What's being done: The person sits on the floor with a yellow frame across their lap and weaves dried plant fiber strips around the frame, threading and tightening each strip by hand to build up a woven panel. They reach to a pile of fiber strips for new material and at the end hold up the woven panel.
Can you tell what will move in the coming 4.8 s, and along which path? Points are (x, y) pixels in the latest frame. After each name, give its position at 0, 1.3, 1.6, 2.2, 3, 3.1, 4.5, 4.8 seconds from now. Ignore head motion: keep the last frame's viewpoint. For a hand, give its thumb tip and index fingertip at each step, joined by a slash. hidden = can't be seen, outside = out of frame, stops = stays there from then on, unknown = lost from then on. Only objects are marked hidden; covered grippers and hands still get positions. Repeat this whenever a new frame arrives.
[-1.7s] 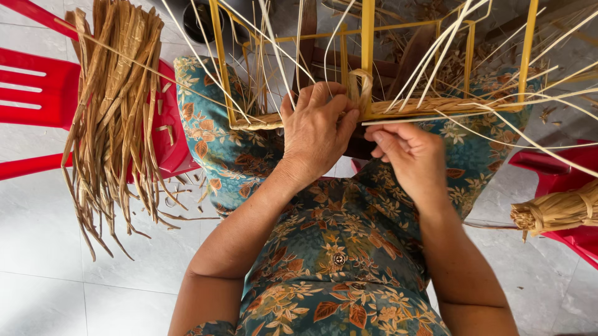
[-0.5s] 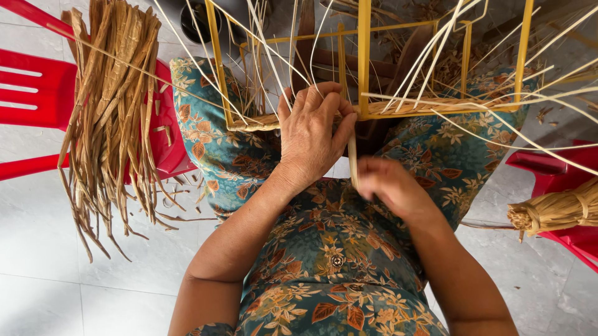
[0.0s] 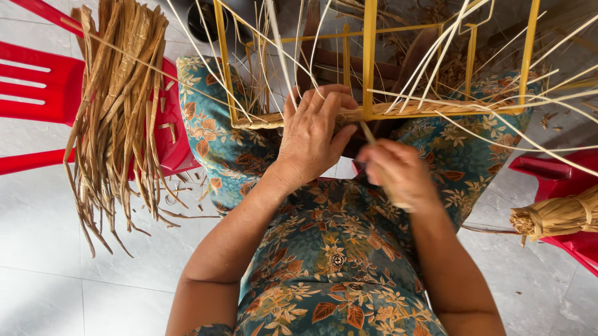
yellow wire basket frame with woven panel: (372, 51) (362, 55) (360, 55) (358, 56) (358, 57) (358, 59) (359, 55) (361, 54)
short dried fiber strip: (370, 138) (400, 57) (378, 61) (371, 44) (376, 103) (377, 99) (372, 107) (361, 165)
left hand: (352, 129)/(349, 108) (359, 104)/(353, 103) (355, 100)/(348, 98) (357, 89)/(345, 94) (355, 127)/(357, 112) (352, 127)/(356, 112) (357, 116)/(355, 113) (358, 115)/(358, 105)
right hand: (371, 149)/(362, 158) (431, 96)/(421, 83) (395, 124)/(380, 124) (379, 116)/(362, 114) (378, 93)/(369, 89) (376, 92)/(367, 94) (367, 130)/(352, 137) (369, 200)/(364, 205)

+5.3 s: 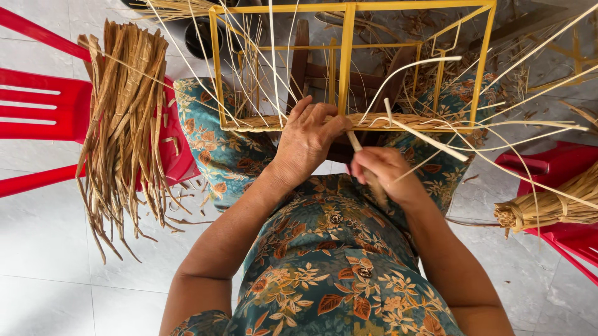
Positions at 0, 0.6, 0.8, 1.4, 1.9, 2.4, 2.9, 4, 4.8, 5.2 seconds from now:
short dried fiber strip: (366, 168) (365, 90) (337, 75) (360, 99) (362, 112) (355, 125) (358, 120) (362, 130) (354, 94) (360, 77)
left hand: (338, 131)/(348, 122) (349, 125)/(351, 124) (352, 121)/(350, 119) (348, 132)/(349, 121) (353, 135)/(345, 124) (347, 133)/(346, 122) (349, 128)/(345, 121) (351, 140)/(353, 127) (354, 127)/(349, 117) (362, 123)/(360, 109)
right hand: (355, 152)/(353, 170) (392, 105)/(385, 96) (375, 97)/(358, 88) (369, 85)/(360, 77) (367, 104)/(358, 97) (366, 124)/(361, 118) (407, 131)/(404, 124) (372, 146)/(369, 141) (393, 123)/(382, 125) (368, 102)/(354, 91)

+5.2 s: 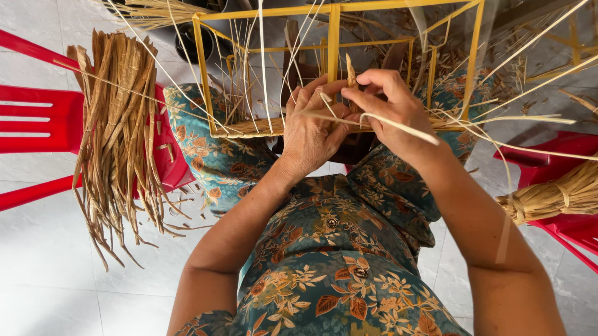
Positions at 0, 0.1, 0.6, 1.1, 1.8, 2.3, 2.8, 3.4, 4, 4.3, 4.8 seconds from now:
short dried fiber strip: (351, 77) (360, 95) (358, 113) (355, 119) (353, 139) (371, 152) (350, 129) (367, 82) (363, 116) (360, 118) (359, 122)
left hand: (356, 122)/(354, 108) (354, 128)/(355, 115) (346, 137)/(348, 117) (341, 140)/(346, 117) (354, 132)/(352, 124) (353, 130)/(352, 114) (351, 134)/(355, 123) (359, 125)/(354, 120) (360, 138)/(353, 126) (358, 137)/(350, 120) (357, 134)/(349, 118)
right hand: (361, 102)/(346, 91) (359, 99)/(349, 91) (362, 106)/(355, 99) (359, 111)/(352, 104) (361, 140)/(347, 144) (392, 170)/(385, 182) (391, 132)/(378, 132) (380, 109)/(359, 99) (370, 112)/(363, 105) (368, 118)/(370, 108) (363, 130)/(368, 121)

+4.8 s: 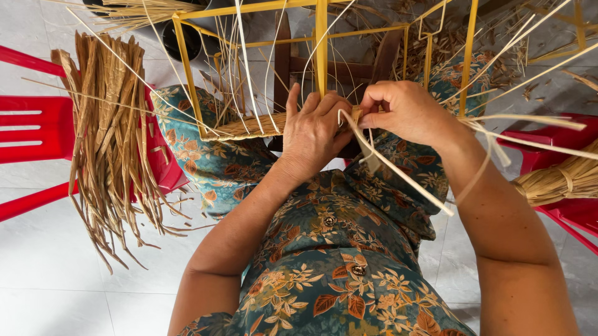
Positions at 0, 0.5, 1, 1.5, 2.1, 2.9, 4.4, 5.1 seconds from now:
short dried fiber strip: (355, 116) (358, 117) (362, 131) (364, 135) (359, 98) (358, 112) (360, 131) (360, 130)
left hand: (354, 128)/(345, 112) (351, 126)/(346, 120) (354, 122)/(344, 117) (351, 129)/(358, 122) (355, 123)/(349, 116) (357, 130)/(354, 115) (354, 120)/(347, 120) (355, 121)/(349, 104)
right hand: (360, 123)/(365, 114) (386, 110)/(384, 104) (365, 144)/(357, 150) (368, 142)/(363, 140) (402, 104)/(393, 96) (368, 110)/(367, 100) (361, 132)/(351, 129) (363, 137)/(357, 138)

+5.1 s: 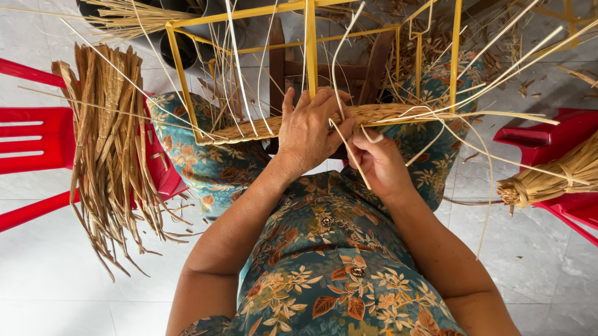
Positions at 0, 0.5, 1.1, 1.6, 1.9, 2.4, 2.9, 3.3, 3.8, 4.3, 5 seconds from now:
short dried fiber strip: (357, 131) (360, 135) (363, 103) (363, 118) (361, 120) (361, 120) (362, 115) (362, 115) (367, 121) (369, 132) hidden
left hand: (351, 122)/(345, 106) (349, 133)/(350, 121) (359, 122)/(355, 117) (350, 122)/(353, 120) (356, 121)/(353, 121) (360, 135)/(357, 118) (355, 128)/(352, 114) (355, 130)/(352, 116) (357, 125)/(353, 122) (357, 124)/(350, 123) (355, 139)/(360, 123)
right hand: (360, 138)/(355, 139) (365, 143)/(358, 149) (379, 110)/(368, 102) (371, 112)/(367, 104) (362, 116)/(359, 108) (370, 117)/(368, 107) (368, 117)/(372, 114) (373, 122)/(372, 119) (380, 146)/(375, 139) (374, 137)/(370, 141) (366, 140)/(361, 146)

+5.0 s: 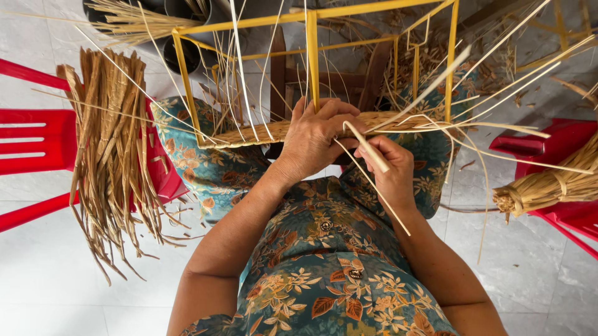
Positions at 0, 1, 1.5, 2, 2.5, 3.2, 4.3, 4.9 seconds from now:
yellow wire basket frame with woven panel: (315, 75) (318, 81) (318, 87) (315, 88) (313, 88) (309, 77) stops
long dried fiber strip: hidden hidden hidden hidden outside (447, 165) hidden (412, 150)
left hand: (354, 145)/(358, 129) (363, 129)/(360, 116) outside outside outside (319, 249)/(313, 240) (325, 194)/(334, 171) (348, 131)/(350, 122)
right hand: (364, 146)/(359, 152) (370, 124)/(375, 116) (370, 124)/(374, 120) (365, 130)/(367, 124) (368, 126)/(367, 119) (434, 187)/(414, 160) outside (387, 139)/(393, 132)

